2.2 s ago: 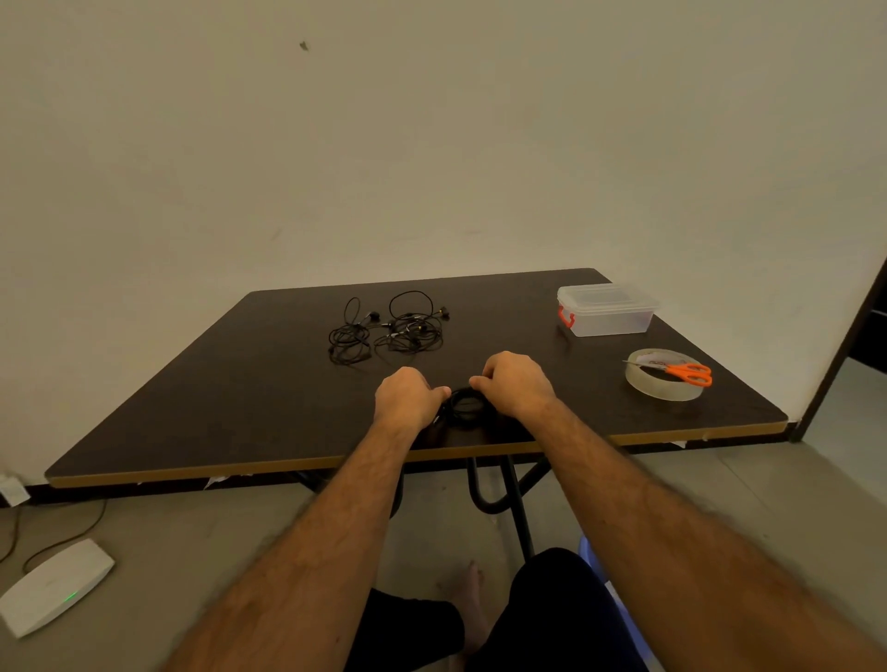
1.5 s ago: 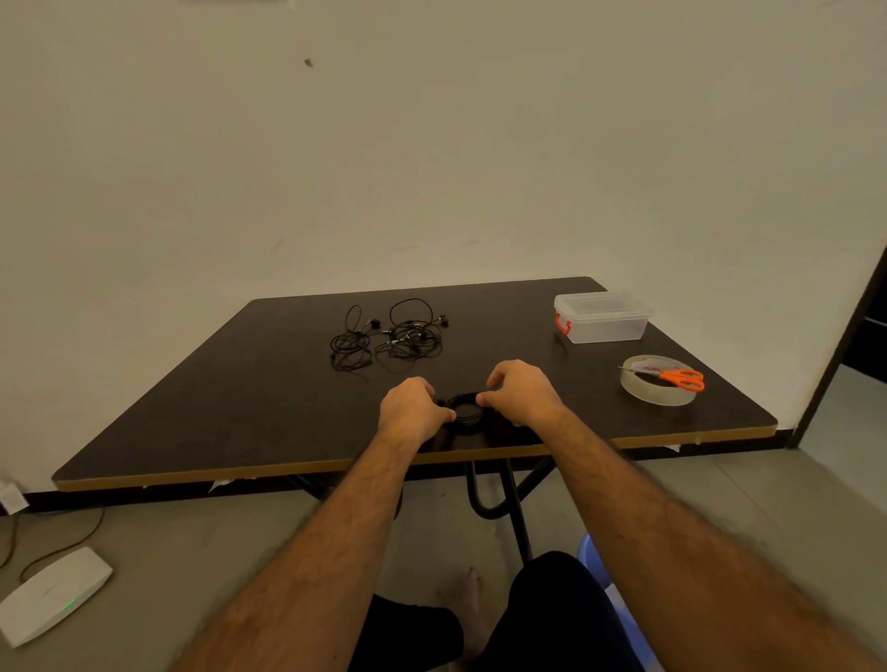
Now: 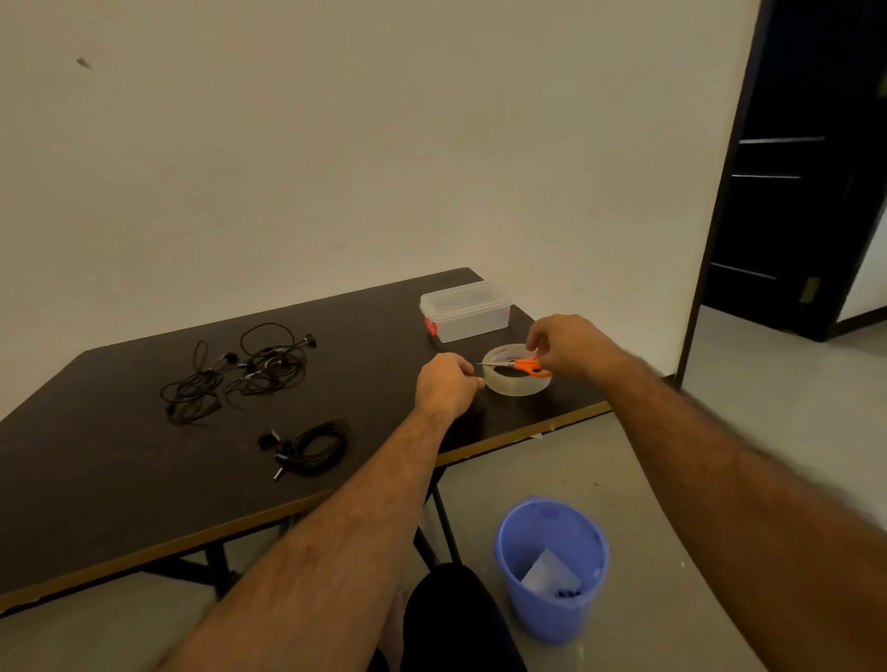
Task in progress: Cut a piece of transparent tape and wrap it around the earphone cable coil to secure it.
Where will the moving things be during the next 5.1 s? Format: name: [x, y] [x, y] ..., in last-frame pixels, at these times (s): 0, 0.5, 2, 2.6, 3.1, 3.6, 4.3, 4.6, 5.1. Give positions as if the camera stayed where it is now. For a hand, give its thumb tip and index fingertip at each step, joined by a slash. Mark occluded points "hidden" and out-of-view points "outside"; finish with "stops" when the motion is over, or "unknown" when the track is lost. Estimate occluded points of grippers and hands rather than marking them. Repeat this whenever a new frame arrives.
orange-handled scissors: [521, 366] [520, 366] [504, 366] [492, 355] [495, 424] [470, 424] [465, 416] stops
roll of transparent tape: [514, 370] [515, 369] [503, 373] [485, 379] [476, 382] stops
piece of transparent tape: hidden hidden hidden hidden [448, 400] [445, 394] [436, 397] [430, 399] [429, 404]
left hand: [483, 380]/[474, 368] [485, 378]/[484, 369] [448, 395]/[448, 397] [429, 411]/[429, 422] [431, 408]/[436, 418] [430, 399]/[438, 407] [421, 407]/[427, 417] [412, 404]/[416, 419] [403, 409]/[402, 422]
right hand: [532, 364]/[530, 349] [530, 367]/[526, 349] [505, 364]/[527, 354] [487, 358]/[507, 355] [483, 415]/[485, 443] [462, 396]/[456, 449] [453, 400]/[453, 435] [452, 416]/[461, 437] [464, 426]/[481, 398]

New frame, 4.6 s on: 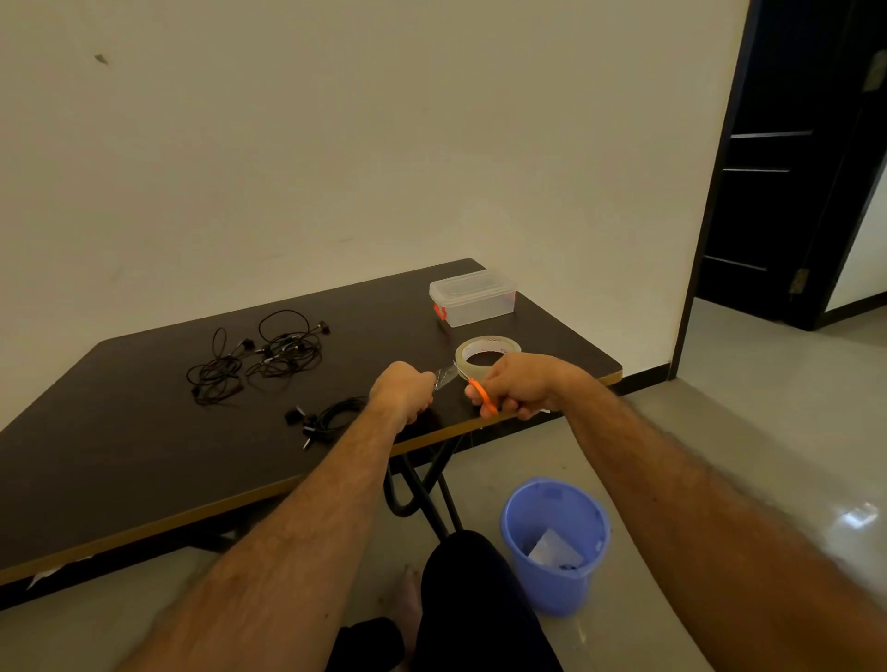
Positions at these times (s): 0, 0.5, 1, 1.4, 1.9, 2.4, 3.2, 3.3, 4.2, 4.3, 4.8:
piece of transparent tape: [445, 376] [443, 380] [449, 343] [448, 343] [413, 325] [343, 302] [342, 369] [342, 371] [316, 380] [313, 383] [311, 374]
left hand: [428, 380]/[432, 394] [419, 385]/[418, 398] [436, 356]/[444, 356] [434, 356]/[441, 357] [403, 333]/[412, 338] [283, 349]/[292, 356] [326, 411]/[304, 402] [329, 416]/[306, 406] [323, 425]/[307, 411] [323, 425]/[307, 411] [319, 414]/[307, 397]
right hand: [467, 389]/[476, 408] [478, 399]/[492, 374] [488, 382]/[490, 363] [496, 387]/[498, 368] [412, 326]/[413, 331] [352, 300]/[353, 307] [345, 391]/[345, 360] [342, 399]/[344, 361] [338, 410]/[319, 385] [338, 410]/[319, 389] [330, 396]/[313, 380]

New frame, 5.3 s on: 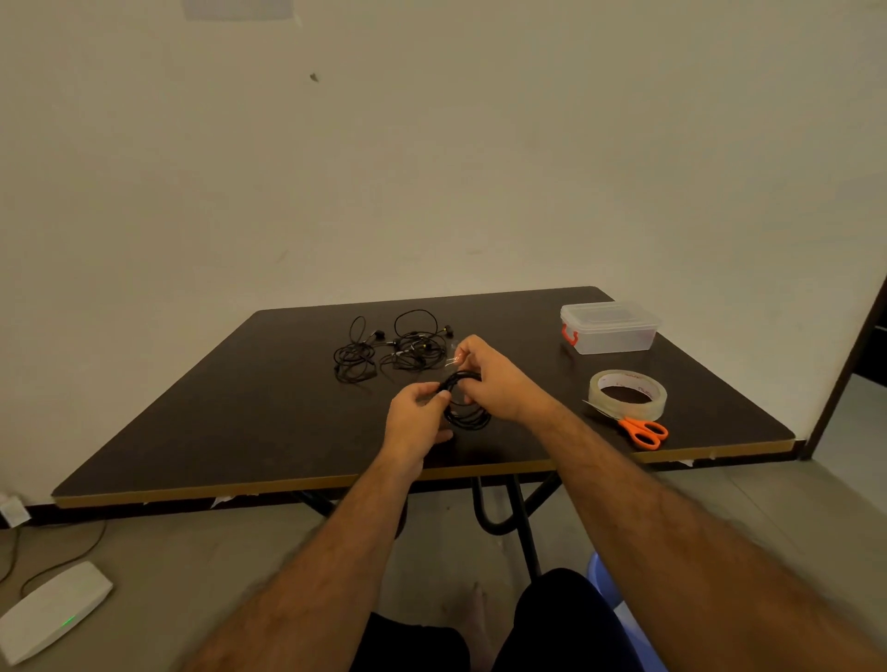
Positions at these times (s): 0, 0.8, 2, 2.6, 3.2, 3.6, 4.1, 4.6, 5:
black earphone cable coil: [464, 402] [458, 385] [454, 374] [453, 375] [453, 382] [452, 376] [455, 363] [471, 355] [476, 355]
piece of transparent tape: [450, 360] [472, 343] [480, 313] [491, 317] [501, 314] [500, 314] [504, 297] [487, 307] [479, 306]
left hand: [443, 392]/[440, 384] [437, 354]/[456, 339] [444, 342]/[466, 328] [441, 338]/[468, 327] [442, 333]/[461, 330] [431, 331]/[458, 326] [439, 318]/[464, 309] [451, 308]/[472, 297] [456, 310]/[469, 294]
right hand: [460, 379]/[455, 364] [451, 378]/[464, 353] [459, 349]/[473, 328] [463, 340]/[477, 336] [472, 325]/[484, 328] [471, 337]/[485, 325] [500, 308]/[496, 317] [477, 330]/[484, 327] [478, 323]/[483, 318]

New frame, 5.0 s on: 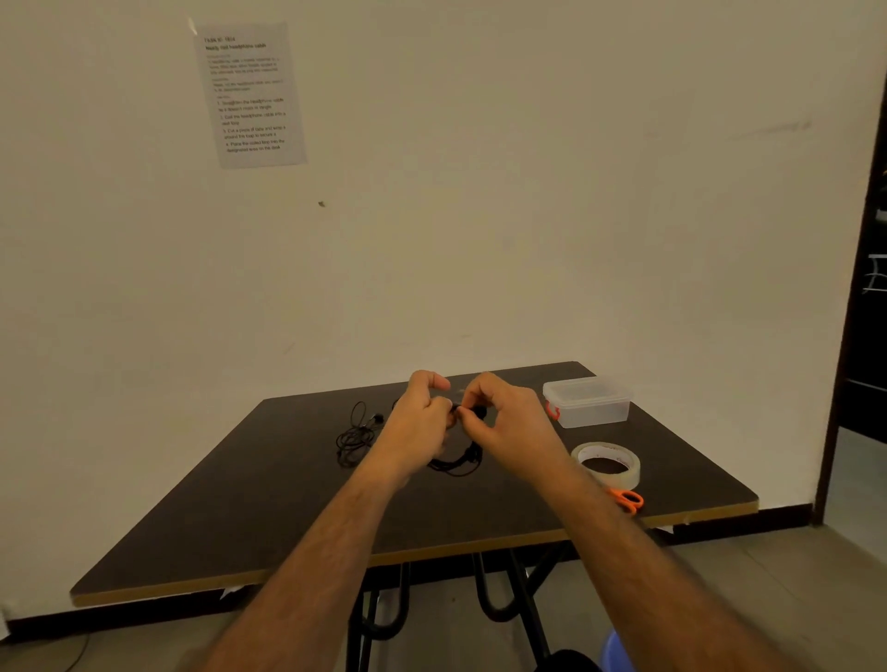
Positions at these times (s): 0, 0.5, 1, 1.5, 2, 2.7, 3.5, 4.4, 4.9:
black earphone cable coil: [453, 441] [453, 439] [470, 440] [472, 439] [468, 435] [450, 437] [443, 450] [456, 457] [491, 461]
piece of transparent tape: [459, 396] [468, 394] [475, 404] [475, 412] hidden hidden hidden hidden [493, 436]
left hand: [441, 399]/[451, 386] [449, 392]/[452, 387] [470, 398]/[472, 399] [476, 415]/[477, 392] [472, 403]/[472, 386] [464, 410]/[466, 411] [450, 425]/[457, 426] [465, 422]/[474, 422] [483, 420]/[495, 433]
right hand: [459, 410]/[462, 406] [463, 407]/[466, 408] [476, 403]/[471, 424] [474, 410]/[470, 427] [466, 398]/[465, 411] [465, 425]/[465, 416] [456, 440]/[456, 423] [472, 432]/[470, 427] [499, 436]/[499, 436]

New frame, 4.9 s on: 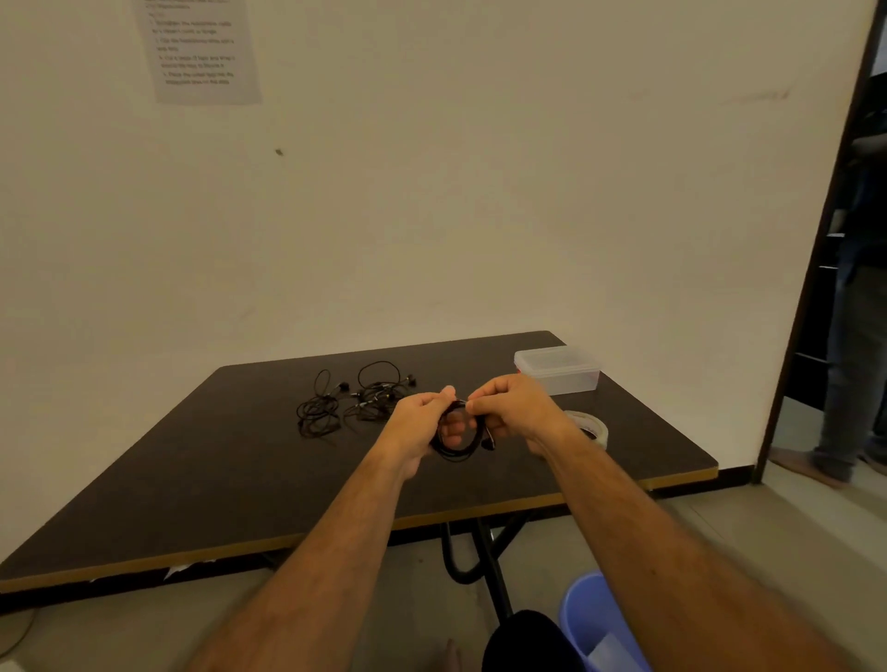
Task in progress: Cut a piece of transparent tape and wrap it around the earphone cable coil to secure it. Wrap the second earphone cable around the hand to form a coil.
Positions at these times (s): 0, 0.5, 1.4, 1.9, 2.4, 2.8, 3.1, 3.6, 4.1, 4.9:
black earphone cable coil: [459, 431] [488, 432] [490, 441] stops
piece of transparent tape: [462, 405] [487, 412] hidden hidden hidden hidden hidden hidden hidden hidden
loose black wired earphones: [380, 395] [380, 395] [380, 395] [346, 367] [353, 358] [345, 301] [347, 232] outside outside outside
left hand: [451, 389]/[464, 402] [475, 409]/[471, 410] [420, 409]/[419, 403] [365, 407]/[369, 393] [375, 388]/[379, 391] [366, 306]/[372, 308] [358, 237]/[364, 243] [342, 148]/[354, 166] [335, 25]/[345, 57] outside/[368, 20]
right hand: [469, 405]/[469, 405] [498, 413]/[498, 413] [446, 404]/[455, 402] [396, 405]/[383, 392] [387, 402]/[388, 396] [397, 310]/[397, 317] [400, 237]/[399, 244] [392, 71]/[410, 80] [360, 26]/[370, 23] outside/[357, 0]

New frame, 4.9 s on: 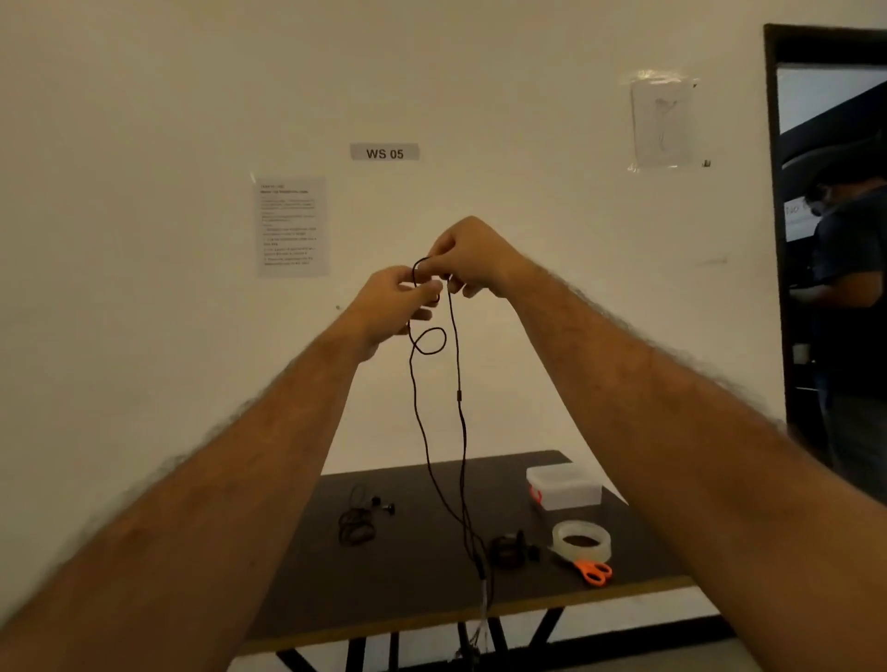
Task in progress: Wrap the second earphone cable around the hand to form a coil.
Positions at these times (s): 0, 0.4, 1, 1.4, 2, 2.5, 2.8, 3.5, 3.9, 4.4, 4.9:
loose black wired earphones: [432, 312] [433, 338] [405, 307] [401, 346] [438, 324] [433, 342] [447, 332] [442, 339] [435, 357] [432, 336] [443, 342]
left hand: [438, 280]/[435, 283] [453, 304]/[454, 316] [367, 284]/[380, 289] [373, 334]/[375, 339] [419, 345]/[432, 361] [446, 335]/[449, 357] [423, 346]/[429, 369] [420, 350]/[424, 376] [442, 351]/[439, 377] [397, 358]/[401, 383] [420, 352]/[423, 378]
right hand: [424, 269]/[430, 275] [425, 270]/[420, 256] [436, 341]/[442, 341] [445, 330]/[450, 333] [477, 297]/[474, 301] [435, 344]/[434, 340] [471, 304]/[479, 311] [467, 320]/[473, 323] [435, 365]/[435, 355] [465, 321]/[470, 318] [463, 328]/[470, 333]

